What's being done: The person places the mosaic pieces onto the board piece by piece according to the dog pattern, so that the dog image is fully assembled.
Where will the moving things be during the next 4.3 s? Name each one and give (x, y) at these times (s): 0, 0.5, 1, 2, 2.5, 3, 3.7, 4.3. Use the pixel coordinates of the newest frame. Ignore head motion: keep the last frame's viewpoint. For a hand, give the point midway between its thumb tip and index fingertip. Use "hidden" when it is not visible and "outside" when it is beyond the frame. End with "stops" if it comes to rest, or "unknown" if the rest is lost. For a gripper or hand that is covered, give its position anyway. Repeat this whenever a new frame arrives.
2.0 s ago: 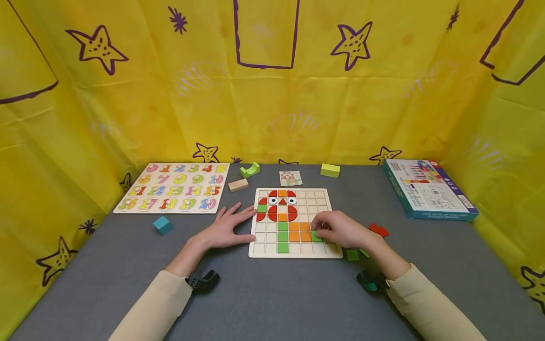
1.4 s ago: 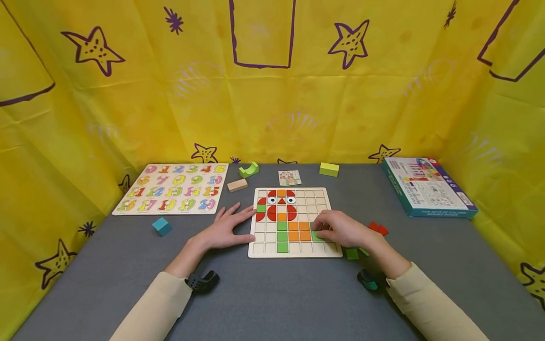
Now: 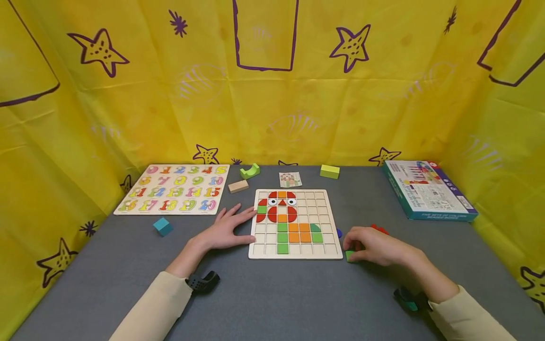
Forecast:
green square tile: (351, 256) (352, 257) (326, 246) (319, 249) stops
red quarter-circle tile: (375, 226) (375, 226) (375, 226) hidden hidden (374, 228) (366, 226) (328, 212)
right hand: (344, 259) (346, 256) (321, 245) (327, 239) (355, 225) (371, 228) (362, 229) (325, 213)

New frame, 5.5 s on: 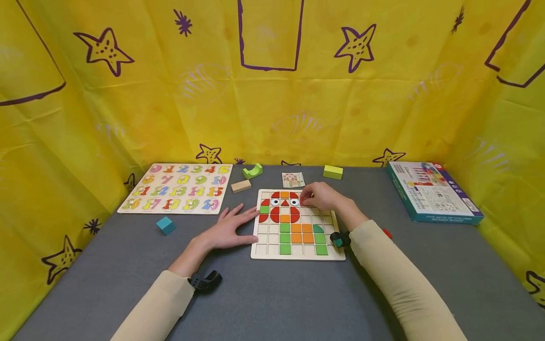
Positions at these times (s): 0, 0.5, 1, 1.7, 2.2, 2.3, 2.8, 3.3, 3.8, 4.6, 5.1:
green square tile: (370, 253) (370, 253) (370, 253) (370, 253) (368, 253) (370, 252) (369, 254) (366, 254) (335, 229) (307, 209) (305, 211)
right hand: (299, 203) (307, 199) (336, 202) (363, 229) (365, 256) (365, 257) (366, 259) (363, 255) (332, 229) (303, 208) (302, 209)

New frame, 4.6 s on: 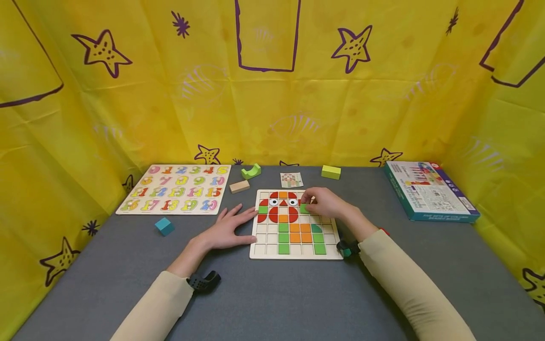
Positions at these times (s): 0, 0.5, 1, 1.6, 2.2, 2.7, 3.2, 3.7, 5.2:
red quarter-circle tile: (386, 232) (386, 232) (386, 232) (386, 232) (383, 231) (367, 227) (332, 216) (306, 216) (304, 218)
right hand: (301, 208) (300, 209) (320, 203) (362, 217) (379, 235) (364, 231) (328, 218) (302, 217) (307, 217)

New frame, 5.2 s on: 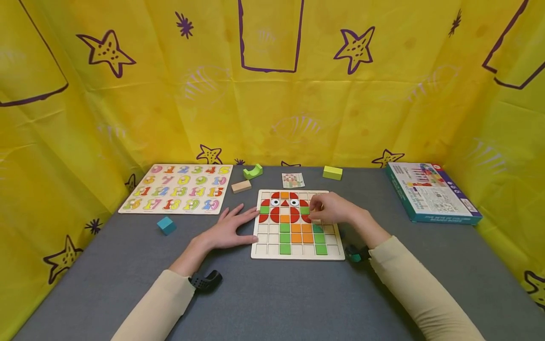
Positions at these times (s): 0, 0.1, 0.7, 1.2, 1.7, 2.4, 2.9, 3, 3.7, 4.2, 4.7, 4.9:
dark blue rounded tile: (342, 234) (342, 234) (342, 234) (342, 232) (342, 232) (345, 236) (347, 237) (346, 238) (344, 236) (343, 234) (327, 228) (326, 229)
right hand: (308, 217) (312, 215) (336, 224) (340, 235) (340, 235) (342, 239) (345, 241) (345, 240) (343, 241) (341, 237) (325, 231) (323, 232)

